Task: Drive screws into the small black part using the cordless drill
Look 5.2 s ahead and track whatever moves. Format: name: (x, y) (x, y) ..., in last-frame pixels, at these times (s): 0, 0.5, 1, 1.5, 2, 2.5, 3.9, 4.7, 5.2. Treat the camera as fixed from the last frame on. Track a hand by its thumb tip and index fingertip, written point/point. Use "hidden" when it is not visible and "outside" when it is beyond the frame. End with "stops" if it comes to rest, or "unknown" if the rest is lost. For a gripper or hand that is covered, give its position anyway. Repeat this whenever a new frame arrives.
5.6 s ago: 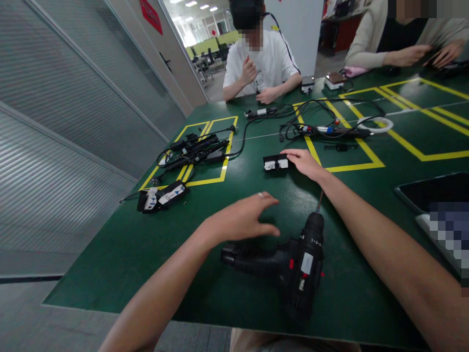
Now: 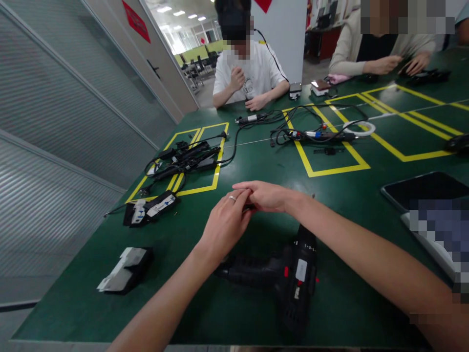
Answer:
black and red cordless drill: (287, 273) (287, 273) (287, 273) (287, 273) (287, 273) (287, 273) (287, 273) (289, 272) (288, 237)
small black part with white labels: (126, 270) (126, 270) (131, 269) (131, 268) hidden hidden (270, 170) stops
tiny black piece: (251, 194) (198, 215) hidden hidden hidden hidden hidden hidden hidden
left hand: (253, 211)/(255, 191) (204, 221)/(200, 210) (121, 262)/(118, 264) (126, 262)/(122, 265) unknown
right hand: (245, 205)/(230, 188) (258, 180)/(252, 166) (298, 159)/(293, 157) (298, 159)/(291, 157) (297, 159)/(291, 157) (298, 159)/(291, 157) (297, 159)/(292, 157) (298, 160)/(292, 157) (306, 173)/(305, 164)

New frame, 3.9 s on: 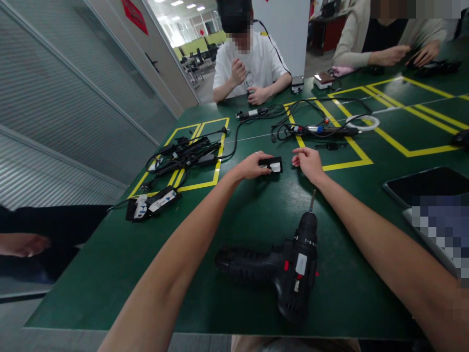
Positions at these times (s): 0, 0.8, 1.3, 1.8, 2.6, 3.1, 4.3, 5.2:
black and red cordless drill: (287, 265) (289, 266) (289, 232) (317, 170) (340, 180) (338, 192) hidden (333, 195)
left hand: (271, 172)/(276, 159) (265, 285)/(285, 242) (271, 256)/(273, 217) (298, 190)/(299, 165) (275, 168)/(276, 164) (274, 167)/(277, 164) (274, 168)/(276, 161) (271, 171)/(271, 156)
right hand: (298, 155)/(293, 153) (299, 156)/(292, 153) (307, 169)/(305, 159) (297, 201)/(291, 178) (317, 192)/(312, 185) (313, 210)/(310, 207) unknown

